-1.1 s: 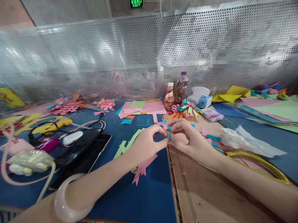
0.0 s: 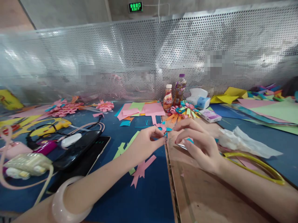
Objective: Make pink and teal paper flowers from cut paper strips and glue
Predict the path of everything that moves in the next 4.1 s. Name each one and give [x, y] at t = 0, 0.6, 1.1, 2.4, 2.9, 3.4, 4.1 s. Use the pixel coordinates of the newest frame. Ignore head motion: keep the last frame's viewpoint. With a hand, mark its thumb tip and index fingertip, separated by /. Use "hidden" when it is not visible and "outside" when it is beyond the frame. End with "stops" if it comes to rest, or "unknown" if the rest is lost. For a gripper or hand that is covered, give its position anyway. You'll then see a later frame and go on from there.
small silver glue tube: [182, 146] [177, 143] [174, 144] [174, 143] [175, 143] [181, 146] [184, 147]
right hand: [184, 141]/[177, 146] [175, 136]/[170, 134] [171, 138]/[170, 136] [173, 137]/[172, 134] [173, 136]/[172, 134] [178, 131]/[177, 129] [179, 126]/[179, 132]

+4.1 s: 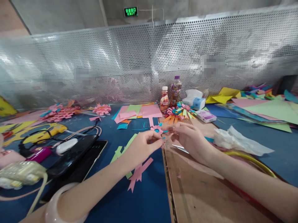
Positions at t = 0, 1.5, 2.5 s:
right hand: [174, 129]/[174, 134] [165, 137]/[164, 139] [170, 127]/[174, 137]

